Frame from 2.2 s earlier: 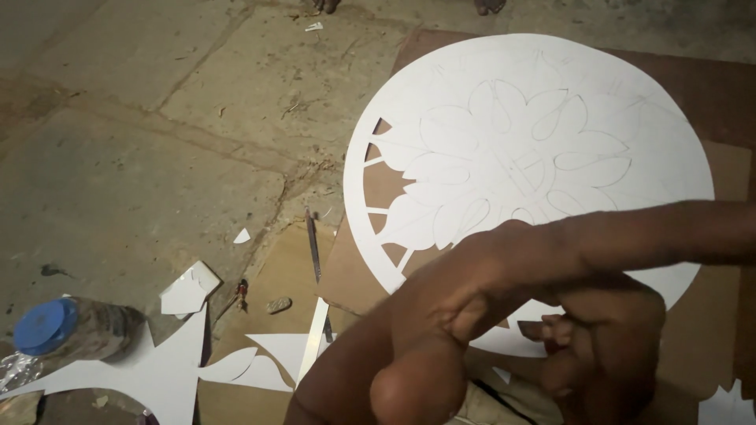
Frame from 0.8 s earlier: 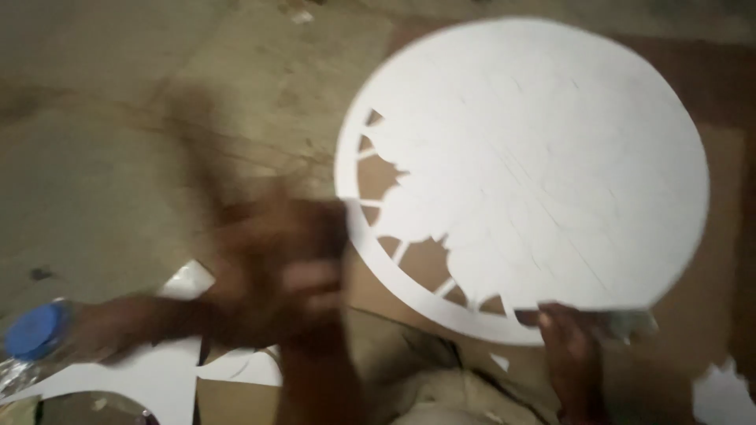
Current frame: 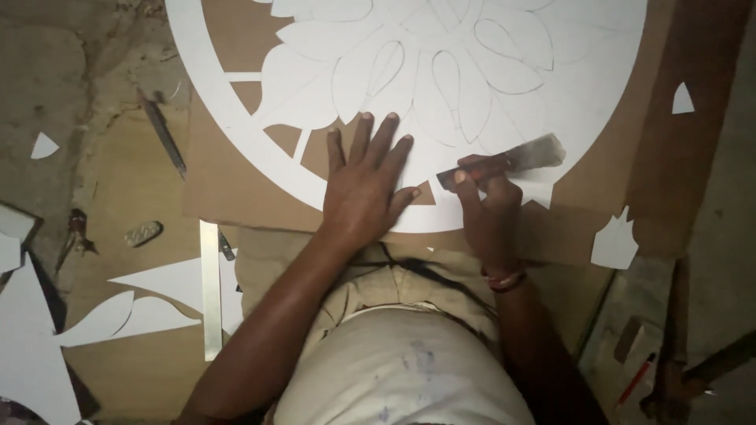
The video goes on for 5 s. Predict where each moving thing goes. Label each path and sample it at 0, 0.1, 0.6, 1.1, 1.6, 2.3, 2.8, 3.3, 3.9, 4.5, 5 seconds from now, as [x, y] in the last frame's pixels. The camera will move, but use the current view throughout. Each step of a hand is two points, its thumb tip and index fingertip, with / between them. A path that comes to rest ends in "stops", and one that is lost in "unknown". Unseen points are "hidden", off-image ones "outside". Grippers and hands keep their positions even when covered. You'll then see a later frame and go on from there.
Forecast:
long flat metal cutting knife: [502, 163] [502, 162] [496, 161] [472, 140] [478, 150] [544, 170] [529, 95] [521, 91] [504, 85] [504, 89] [508, 95]
left hand: [414, 194]/[405, 139] [415, 193]/[405, 139] [415, 192]/[403, 139] [420, 183]/[409, 128] stops
right hand: [462, 175]/[463, 165] [461, 175]/[463, 166] [457, 174]/[457, 164] [448, 169]/[451, 165] [455, 184]/[460, 186] [484, 181]/[482, 178] [484, 116]/[483, 107] [478, 116]/[475, 107] [482, 108]/[480, 96] [477, 117]/[475, 110] [477, 122]/[474, 120]

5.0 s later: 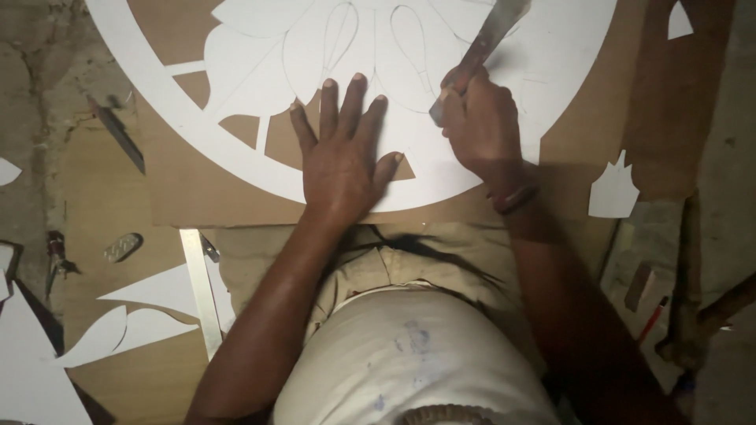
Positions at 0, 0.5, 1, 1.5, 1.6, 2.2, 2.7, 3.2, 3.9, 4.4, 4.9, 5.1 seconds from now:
round white sheet with floral pattern: [369, 65] [386, 53] [411, 58] [407, 77] stops
long flat metal cutting knife: [477, 54] [552, 44] [480, 63] [468, 53] [467, 54] [455, 72] [458, 72] [447, 81] [408, 77] [405, 79] [509, 74] [490, 63]
left hand: [393, 159]/[377, 99] [369, 165]/[364, 102] [361, 162]/[354, 103] [366, 161]/[355, 102] [367, 161]/[355, 103] [366, 163]/[356, 104] [368, 164]/[359, 105] [367, 165]/[358, 106] [369, 163]/[360, 106] [353, 160]/[373, 120] [353, 172]/[389, 127] [368, 159]/[391, 122]
right hand: [448, 88]/[446, 86] [487, 75]/[489, 71] [439, 97]/[437, 87] [440, 96]/[436, 78] [438, 96]/[433, 86] [437, 112]/[434, 107] [423, 108]/[417, 97] [412, 116]/[411, 108] [408, 115]/[412, 120] [408, 126]/[413, 124] [458, 106]/[457, 105] [449, 93]/[444, 82]

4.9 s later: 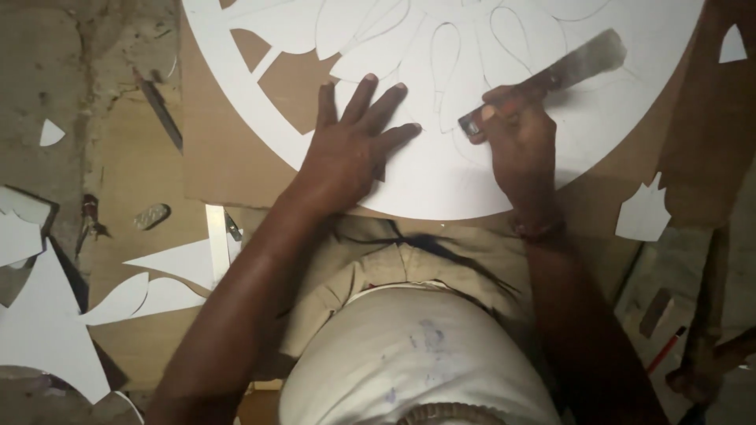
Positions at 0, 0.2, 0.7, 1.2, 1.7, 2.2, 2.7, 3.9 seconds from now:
round white sheet with floral pattern: [449, 68] [449, 68] [449, 68] [449, 68] [449, 68] [449, 68] [428, 57] [381, 11]
long flat metal cutting knife: [543, 83] [525, 69] [479, 75] [436, 74] [436, 73] [545, 85] [612, 195] [595, 65]
left hand: [374, 168]/[415, 126] [390, 156]/[417, 121] [401, 158]/[418, 118] [402, 157]/[420, 117] [401, 155]/[419, 117] [408, 176]/[419, 114] [378, 151]/[358, 89] [458, 167]/[453, 100]
right hand: [487, 110]/[486, 110] [479, 97]/[475, 86] [449, 102]/[441, 99] [437, 101]/[442, 94] [442, 108]/[452, 103] [491, 117]/[487, 105] [562, 188]/[565, 189] [546, 79]/[550, 70]

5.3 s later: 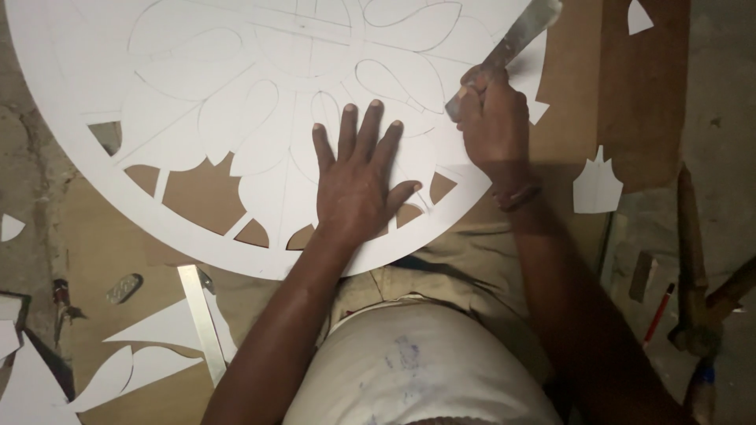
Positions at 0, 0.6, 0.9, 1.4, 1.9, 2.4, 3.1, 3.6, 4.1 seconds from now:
round white sheet with floral pattern: [283, 94] [284, 83] [294, 74] [366, 74] [366, 106] stops
long flat metal cutting knife: [501, 57] [492, 70] [506, 80] [485, 109] [455, 90] [436, 76] [433, 86] [427, 92] [425, 106]
left hand: [417, 187]/[393, 122] [428, 189]/[401, 122] [428, 189]/[405, 123] [350, 191]/[351, 122] [385, 227]/[356, 149] stops
right hand: [472, 88]/[469, 79] [461, 99]/[459, 94] [469, 104]/[469, 98] [442, 137]/[439, 131] [417, 123]/[416, 110] [410, 114]/[407, 102] [410, 129]/[411, 119] [417, 136]/[415, 131] [418, 146]/[422, 141]

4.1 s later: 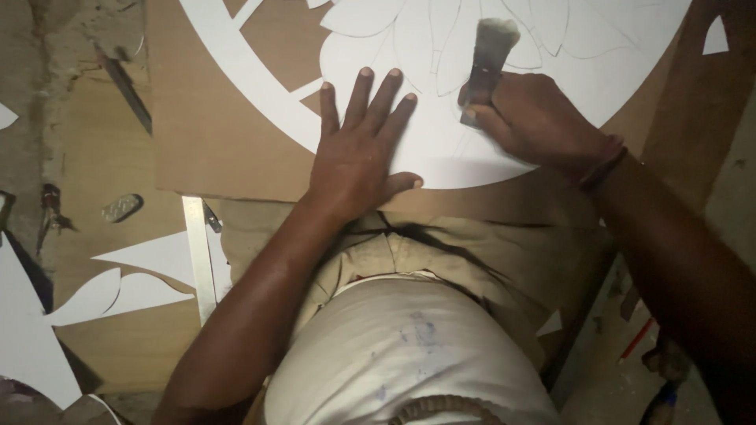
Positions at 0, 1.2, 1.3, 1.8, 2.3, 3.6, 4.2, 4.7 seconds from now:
round white sheet with floral pattern: [443, 56] [406, 25] [407, 23] [402, 32] [402, 32] [494, 9] [528, 43] [517, 68]
long flat metal cutting knife: [486, 71] [562, 92] [563, 91] [564, 72] [550, 83] [545, 103] [480, 82] [430, 34]
left hand: [416, 187]/[409, 97] [430, 176]/[409, 83] [431, 175]/[410, 82] [433, 169]/[411, 77] [437, 166]/[414, 73] [314, 97]/outside [379, 135]/[334, 58] [382, 156]/[340, 81]
right hand: [469, 112]/[470, 109] [505, 104]/[506, 96] [505, 102]/[508, 92] [509, 94]/[509, 78] [502, 107]/[496, 102] [503, 118]/[489, 114] [440, 104]/[435, 98] [394, 63]/[393, 54]

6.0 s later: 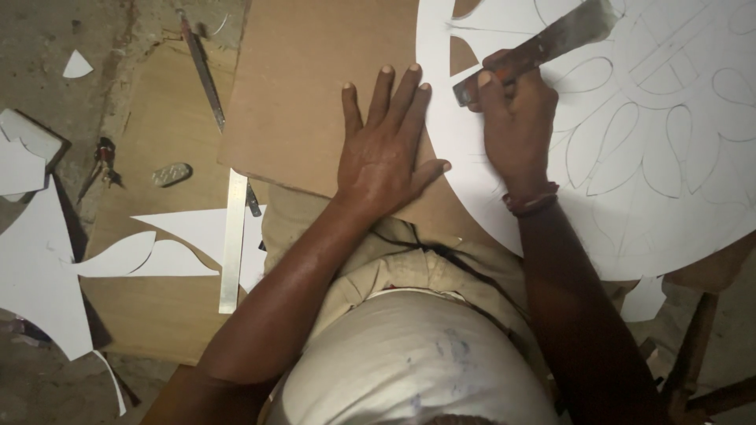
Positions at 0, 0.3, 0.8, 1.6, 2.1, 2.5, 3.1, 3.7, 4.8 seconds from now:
long flat metal cutting knife: [534, 52] [506, 39] [491, 47] [505, 64] [512, 74] [511, 84] [506, 99] [596, 121] [588, 116]
left hand: [446, 169]/[420, 84] [446, 172]/[418, 82] [441, 170]/[415, 83] [442, 169]/[418, 82] [443, 169]/[419, 82] [444, 169]/[420, 81] [443, 166]/[419, 81] [443, 159]/[419, 82] [446, 153]/[423, 81]
right hand: [488, 75]/[486, 64] [484, 66]/[478, 50] [470, 71]/[469, 65] [477, 98]/[476, 96] [482, 112]/[477, 115] [484, 120]/[484, 123] [488, 134]/[484, 135] [549, 131]/[547, 121] [547, 127]/[537, 121]

